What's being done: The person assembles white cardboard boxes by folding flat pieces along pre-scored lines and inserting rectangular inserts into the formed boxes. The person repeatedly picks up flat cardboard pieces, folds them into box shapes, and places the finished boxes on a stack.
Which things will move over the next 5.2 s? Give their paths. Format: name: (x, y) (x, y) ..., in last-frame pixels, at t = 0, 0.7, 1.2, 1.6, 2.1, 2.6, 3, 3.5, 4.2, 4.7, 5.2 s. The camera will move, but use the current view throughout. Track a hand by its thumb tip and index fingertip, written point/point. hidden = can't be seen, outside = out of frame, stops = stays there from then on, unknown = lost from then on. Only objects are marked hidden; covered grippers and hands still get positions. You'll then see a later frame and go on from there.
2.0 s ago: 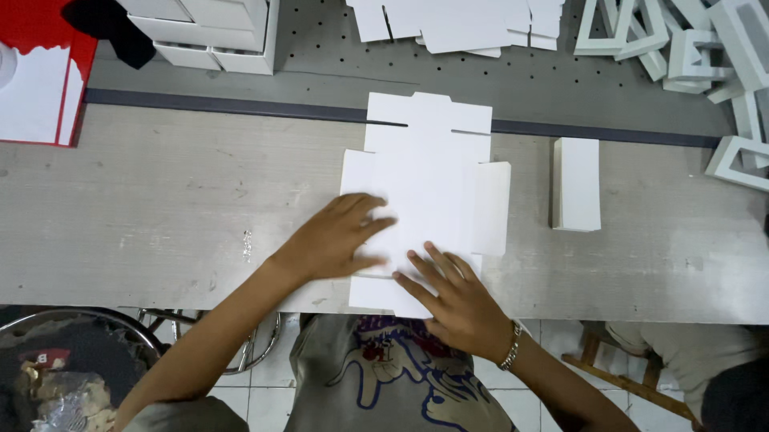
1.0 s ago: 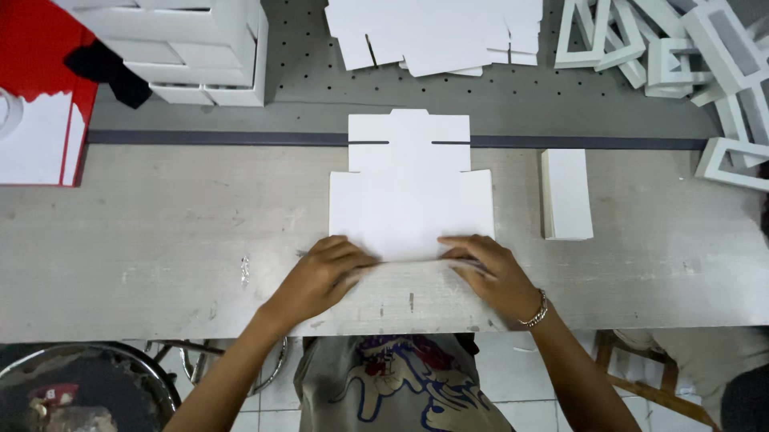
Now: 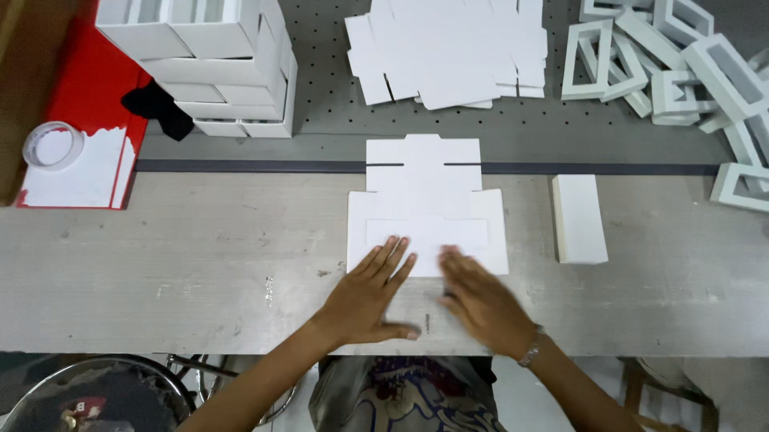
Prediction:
left hand: (418, 338)/(416, 254) (424, 348)/(420, 258) (397, 245)/(404, 219) (399, 328)/(403, 309) (412, 280)/(411, 261) (437, 369)/(430, 284) (428, 368)/(416, 276) (411, 321)/(412, 276) (413, 267)/(420, 252) (431, 291)/(423, 226) (414, 290)/(414, 256)
right hand: (438, 300)/(434, 256) (428, 321)/(437, 268) (454, 245)/(453, 218) (453, 334)/(437, 308) (445, 288)/(437, 249) (407, 347)/(428, 289) (439, 338)/(451, 284) (434, 311)/(434, 277) (438, 269)/(433, 257) (406, 284)/(422, 234) (446, 285)/(443, 264)

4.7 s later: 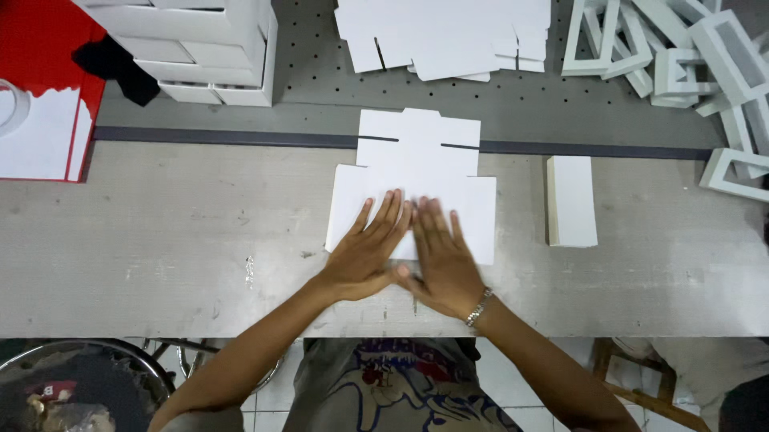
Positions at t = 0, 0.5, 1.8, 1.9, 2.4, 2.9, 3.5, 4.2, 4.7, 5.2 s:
white die-cut cardboard box blank: (413, 215) (415, 219) (400, 222) (400, 221) (405, 225) (406, 241) (377, 222) stops
left hand: (420, 276)/(412, 207) (401, 273)/(402, 238) (336, 269)/(337, 258) (339, 264)/(336, 258) (339, 249)/(324, 204) (350, 281)/(356, 281) (316, 234)/(329, 212) (413, 267)/(425, 240) (422, 261)/(428, 241) (430, 222)/(421, 195)
right hand: (393, 267)/(411, 215) (434, 268)/(432, 247) (372, 267)/(361, 251) (363, 262)/(364, 252) (356, 244)/(356, 210) (352, 226)/(329, 182) (428, 135)/(426, 123) (453, 263)/(444, 232) (461, 252)/(449, 241) (445, 220)/(462, 188)

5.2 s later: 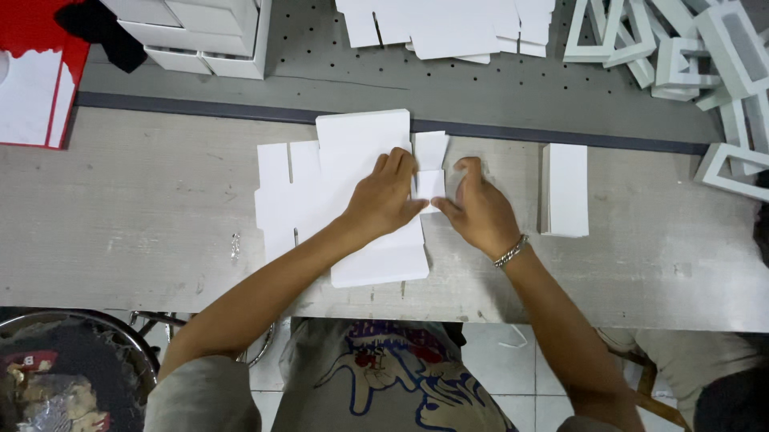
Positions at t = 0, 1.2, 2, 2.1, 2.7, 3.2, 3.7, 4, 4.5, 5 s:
white die-cut cardboard box blank: (371, 198) (380, 222) (364, 181) (369, 196) (372, 171) (390, 181) (401, 180) (406, 184) (411, 186) (412, 158)
left hand: (423, 205)/(414, 177) (364, 341)/(360, 341) (318, 200)/(263, 154) (315, 198)/(296, 144) (372, 290)/(402, 246) (348, 275)/(376, 265) (357, 206)/(366, 163) (375, 188)/(381, 177) (388, 307)/(394, 211) (373, 219)/(386, 207)
right hand: (438, 203)/(457, 172) (451, 199)/(440, 161) (539, 223)/(489, 191) (490, 245)/(491, 196) (417, 270)/(415, 268) (423, 282)/(397, 245) (445, 202)/(430, 192) (434, 198)/(445, 152) (375, 283)/(389, 219) (436, 238)/(427, 225)

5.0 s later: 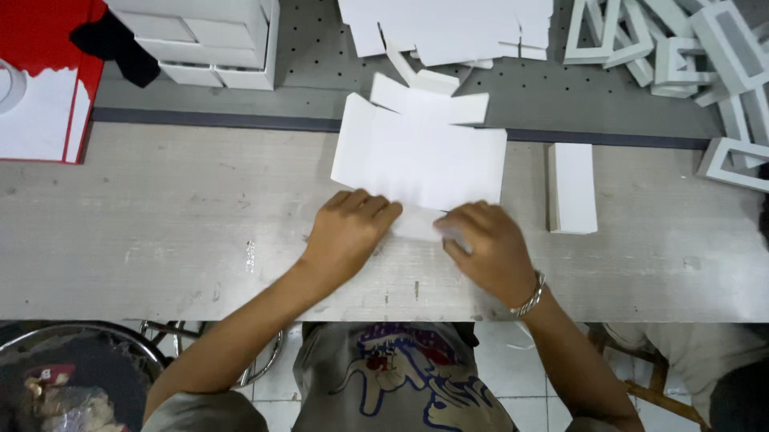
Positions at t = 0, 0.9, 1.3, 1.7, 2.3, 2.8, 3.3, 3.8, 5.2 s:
white die-cut cardboard box blank: (419, 161) (416, 167) (411, 166) (406, 186) (406, 182) (398, 175) (411, 181) (421, 195) (424, 196)
left hand: (382, 221)/(395, 209) (403, 288)/(404, 229) (400, 262)/(406, 218) (397, 250)/(398, 236) (386, 219)/(398, 209) (405, 291)/(392, 200) (386, 218)/(390, 218) (357, 226)/(362, 223) (364, 210)/(343, 146)
right hand: (446, 238)/(436, 226) (409, 273)/(414, 228) (418, 259)/(412, 217) (425, 249)/(417, 236) (416, 218)/(422, 216) (382, 250)/(389, 203) (449, 258)/(442, 248) (384, 230)/(372, 223) (369, 204)/(377, 173)

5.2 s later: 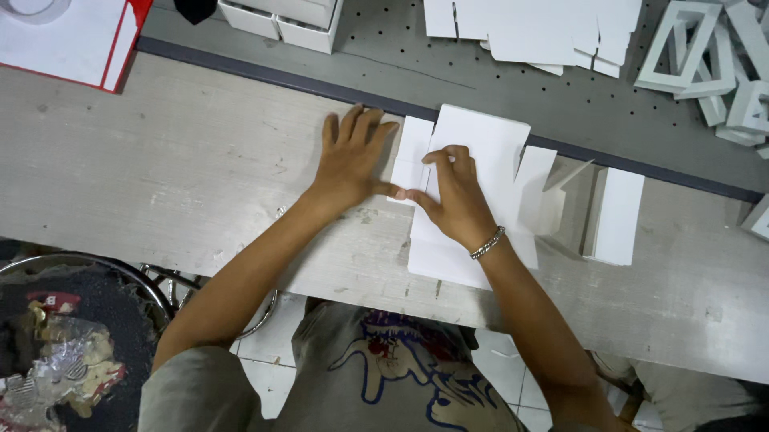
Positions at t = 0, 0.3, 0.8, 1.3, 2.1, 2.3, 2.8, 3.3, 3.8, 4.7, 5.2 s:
white die-cut cardboard box blank: (469, 196) (469, 199) (468, 205) (473, 213) (466, 215) (465, 215) (464, 209) (470, 210) (473, 212) (465, 206) (463, 203)
left hand: (404, 197)/(395, 127) (404, 201)/(389, 140) (376, 223)/(399, 218) (405, 184)/(404, 151) (399, 182)/(400, 169) (395, 186)/(406, 161) (387, 218)/(404, 200) (404, 227)/(415, 181) (390, 179)/(365, 134) (406, 220)/(421, 207) (435, 219)/(434, 216)
right hand: (411, 192)/(427, 162) (416, 202)/(419, 155) (414, 153)/(432, 108) (418, 156)/(421, 135) (421, 185)/(420, 157) (417, 188)/(414, 164) (428, 223)/(409, 206) (423, 230)/(413, 186) (583, 232)/(579, 220) (521, 248)/(506, 242) (474, 232)/(476, 234)

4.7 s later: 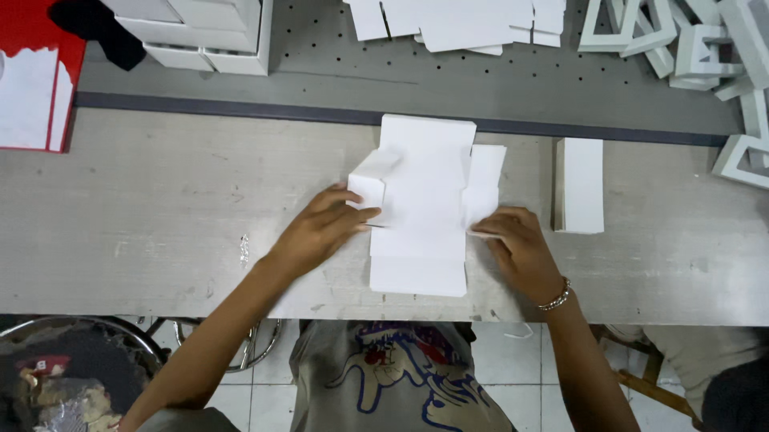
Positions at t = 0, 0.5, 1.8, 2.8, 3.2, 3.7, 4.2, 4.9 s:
white die-cut cardboard box blank: (423, 203) (422, 200) (423, 200) (429, 199) (429, 193) (431, 183) (432, 184) (430, 189)
left hand: (366, 228)/(377, 213) (396, 221)/(394, 218) (403, 231)/(413, 225) (368, 231)/(409, 221) (386, 225)/(411, 206) (392, 223)/(394, 210) (380, 211)/(387, 208) (429, 240)/(439, 233)
right hand: (488, 234)/(472, 231) (439, 226)/(442, 228) (441, 238)/(435, 228) (455, 242)/(438, 228) (461, 228)/(455, 207) (438, 233)/(455, 209) (439, 228)/(454, 224) (450, 247)/(453, 235)

